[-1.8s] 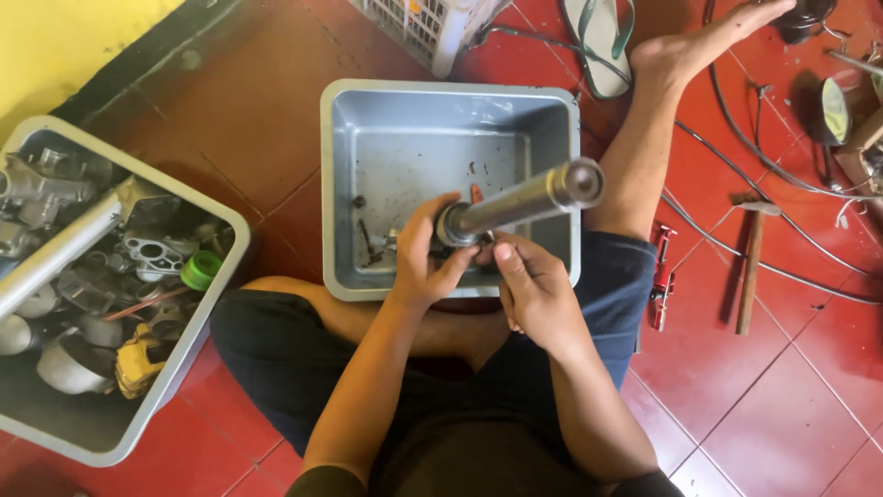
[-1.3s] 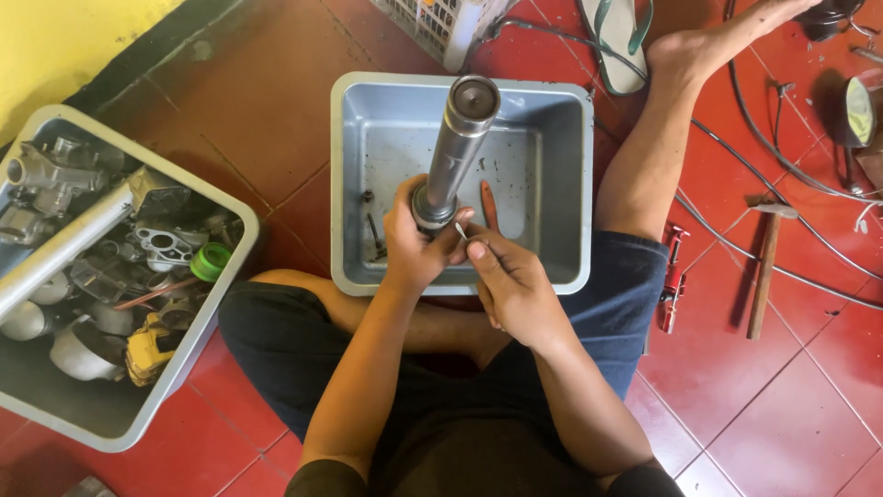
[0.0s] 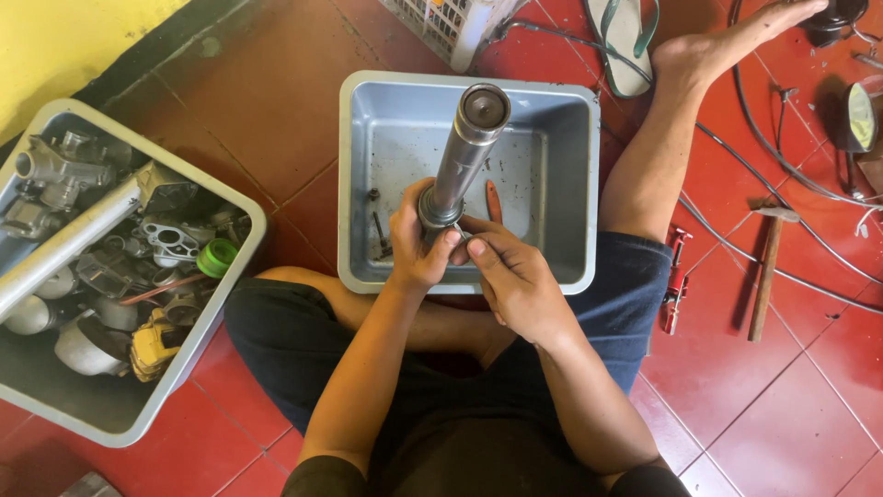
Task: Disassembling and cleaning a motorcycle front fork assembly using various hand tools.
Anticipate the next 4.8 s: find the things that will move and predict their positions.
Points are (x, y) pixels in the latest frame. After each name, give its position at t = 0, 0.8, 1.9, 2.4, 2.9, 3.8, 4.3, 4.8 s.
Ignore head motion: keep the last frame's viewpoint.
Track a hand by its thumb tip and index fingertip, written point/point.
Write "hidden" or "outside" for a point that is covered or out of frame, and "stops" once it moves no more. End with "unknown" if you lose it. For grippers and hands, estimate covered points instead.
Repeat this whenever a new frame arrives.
silver fork leg with brake caliper: (440, 204) (435, 207) (415, 189) (436, 196) (526, 201) (453, 221) stops
small red and black screwdriver: (470, 240) (494, 255) (468, 239) (482, 242) (583, 262) (512, 249) stops
black rubber seal ring: (439, 210) (434, 212) (412, 183) (436, 190) (554, 191) (498, 209) stops
left hand: (461, 231)/(445, 185) (452, 229)/(448, 187) (416, 197)/(415, 165) (450, 205)/(441, 170) (533, 196)/(546, 163) (460, 214)/(477, 200) (457, 221)/(472, 207) (493, 231)/(472, 212)
right hand: (485, 237)/(461, 264) (481, 255)/(466, 246) (458, 238)/(449, 216) (467, 240)/(464, 220) (574, 269)/(575, 244) (518, 253)/(512, 245) stops

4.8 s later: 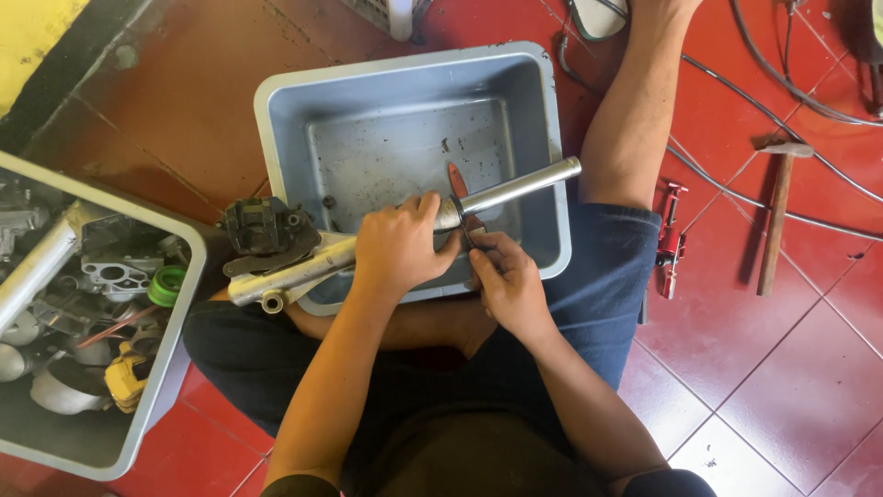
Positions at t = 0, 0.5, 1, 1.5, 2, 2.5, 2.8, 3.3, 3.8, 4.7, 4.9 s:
small red and black screwdriver: (472, 247) (468, 247) (464, 246) (465, 245) (461, 243) (469, 243) (465, 239) (462, 239) (465, 238) (494, 272) (484, 279)
left hand: (453, 230)/(426, 213) (451, 230)/(428, 206) (450, 230)/(429, 203) (449, 236)/(429, 205) (449, 233)/(433, 203) stops
right hand: (480, 253)/(472, 243) (475, 253)/(467, 243) (468, 254)/(461, 247) (469, 251)/(454, 258) (465, 253)/(446, 260) (476, 243)/(469, 267) (471, 243)/(453, 255) (466, 246)/(447, 254) (466, 236)/(462, 269) (488, 245)/(469, 240) (475, 244)/(457, 239)

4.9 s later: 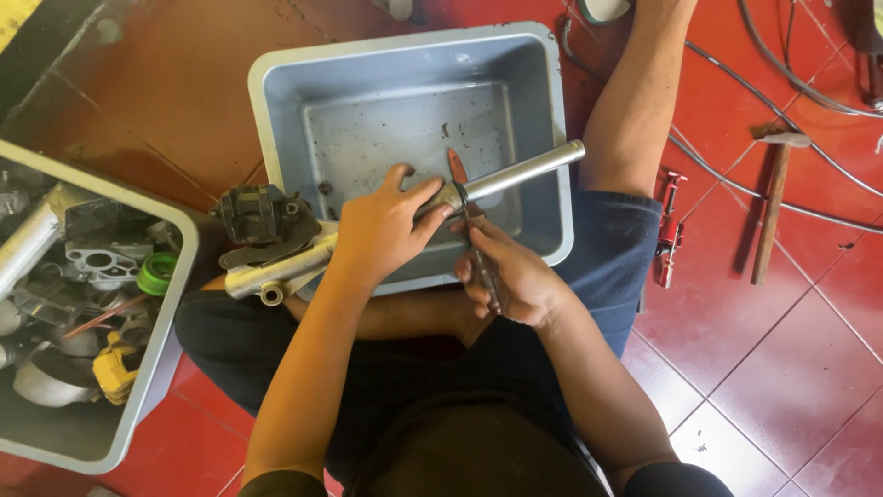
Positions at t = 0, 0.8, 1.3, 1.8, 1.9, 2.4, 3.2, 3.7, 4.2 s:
small red and black screwdriver: (483, 265) (429, 251) (485, 260) (494, 242) (490, 228) (477, 236) (494, 229) (502, 233) (482, 235)
left hand: (440, 208)/(438, 186) (431, 185)/(430, 223) (438, 228)/(424, 200) (449, 221)/(421, 203) (453, 220)/(419, 209) (461, 218)/(414, 213) (467, 228)/(415, 209) stops
right hand: (475, 228)/(456, 223) (458, 211)/(438, 222) (474, 242)/(474, 228) (496, 230)/(482, 229) (497, 230)/(490, 216) (479, 241)/(475, 227) (505, 231)/(492, 223) (504, 235)/(493, 224) (486, 243)/(480, 234)

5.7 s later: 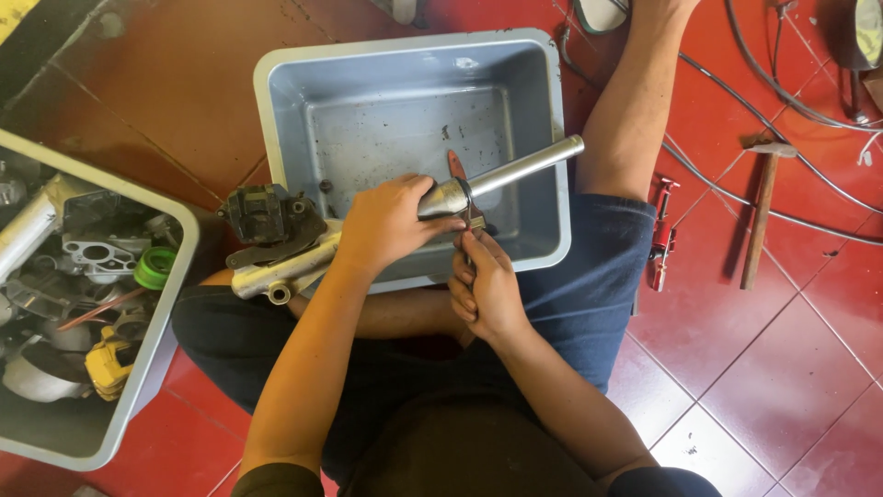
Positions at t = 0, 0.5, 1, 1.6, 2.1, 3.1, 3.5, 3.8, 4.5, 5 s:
silver fork leg with brake caliper: (408, 215) (407, 216) (407, 214) (411, 213) (412, 214) (402, 214) (402, 215) (397, 220) (387, 218) (393, 202)
small red and black screwdriver: (468, 243) (466, 242) (466, 241) (468, 238) (484, 248) (484, 265) (476, 254) (503, 248) (512, 260) (514, 248)
black rubber seal ring: (464, 191) (462, 190) (463, 190) (465, 186) (467, 183) (459, 191) (461, 192) (527, 194) (517, 185) (584, 141)
left hand: (462, 227)/(428, 202) (462, 229)/(423, 209) (468, 228)/(416, 213) (474, 229)/(420, 213) (443, 214)/(428, 192) (454, 219)/(420, 195) (454, 230)/(424, 189) (459, 229)/(421, 203) (405, 214)/(399, 170) (422, 195)/(400, 171)
right hand: (473, 232)/(462, 241) (469, 233)/(458, 244) (472, 233)/(459, 244) (470, 232)/(457, 241) (485, 230)/(471, 237) (476, 236)/(467, 253) (474, 233)/(466, 254) (512, 216)/(499, 236) (509, 238)/(497, 258) (497, 258)/(497, 267)

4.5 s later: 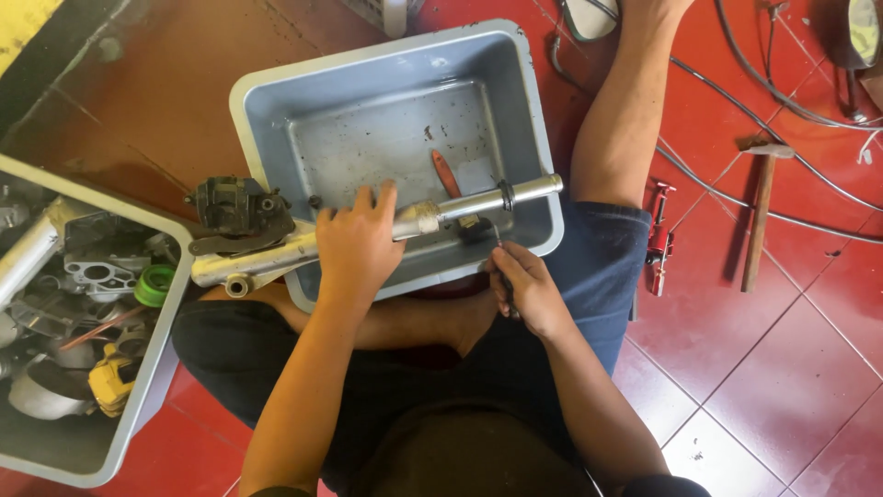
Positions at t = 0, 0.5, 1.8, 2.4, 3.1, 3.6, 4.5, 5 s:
silver fork leg with brake caliper: (379, 231) (377, 216) (376, 248) (391, 223) (359, 236) (359, 215) (369, 194) (380, 189)
small red and black screwdriver: (504, 269) (504, 257) (512, 255) (565, 246) (658, 176) (570, 190) (575, 158) (552, 152)
black rubber seal ring: (506, 195) (561, 149) (407, 254) (433, 155) (505, 187) (477, 177) (506, 168) (509, 171)
left hand: (398, 227)/(389, 184) (405, 207)/(381, 186) (414, 223)/(392, 213) (424, 204)/(397, 231) (376, 245)/(352, 222) (366, 223)/(355, 207) (372, 195)/(371, 184) (376, 178)/(382, 170)
right hand: (500, 248)/(488, 268) (487, 267)/(489, 276) (489, 261)/(491, 266) (530, 253)/(533, 245) (597, 184)/(631, 135) (531, 197)/(539, 171) (537, 186)/(552, 121) (527, 193)/(530, 130)

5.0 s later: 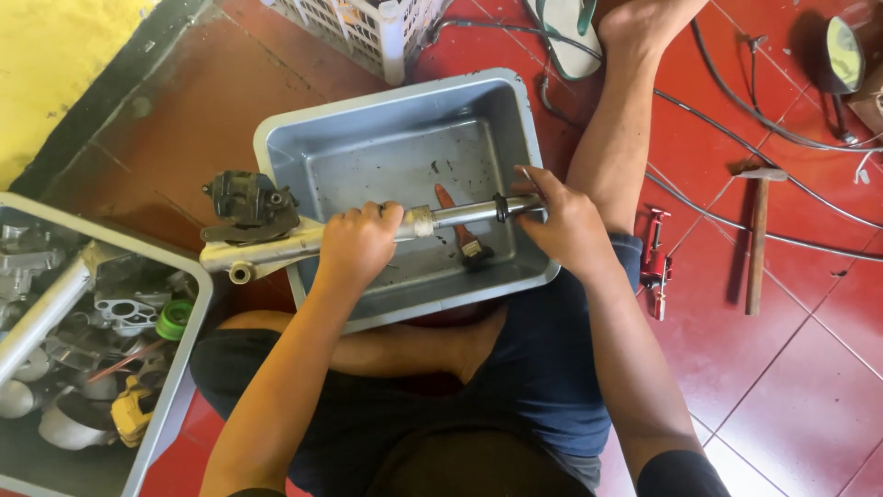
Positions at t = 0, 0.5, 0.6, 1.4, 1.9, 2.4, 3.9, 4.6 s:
small red and black screwdriver: (537, 189) (514, 191) (514, 191) (516, 199) (508, 201) (586, 188) (466, 275) (470, 267)
black rubber seal ring: (501, 208) (500, 209) (500, 209) (508, 211) (504, 212) (570, 200) (426, 300) (420, 282)
left hand: (379, 220)/(384, 213) (408, 237)/(395, 196) (394, 239)/(390, 199) (381, 219)/(385, 214) (381, 220)/(384, 216) (380, 216)/(382, 214) (408, 300)/(422, 296) (404, 286)/(413, 282)
right hand: (517, 227)/(515, 171) (503, 233)/(499, 172) (503, 234)/(500, 171) (519, 238)/(507, 177) (512, 237)/(508, 176) (562, 226)/(589, 168) (440, 320)/(440, 236) (433, 303)/(450, 226)

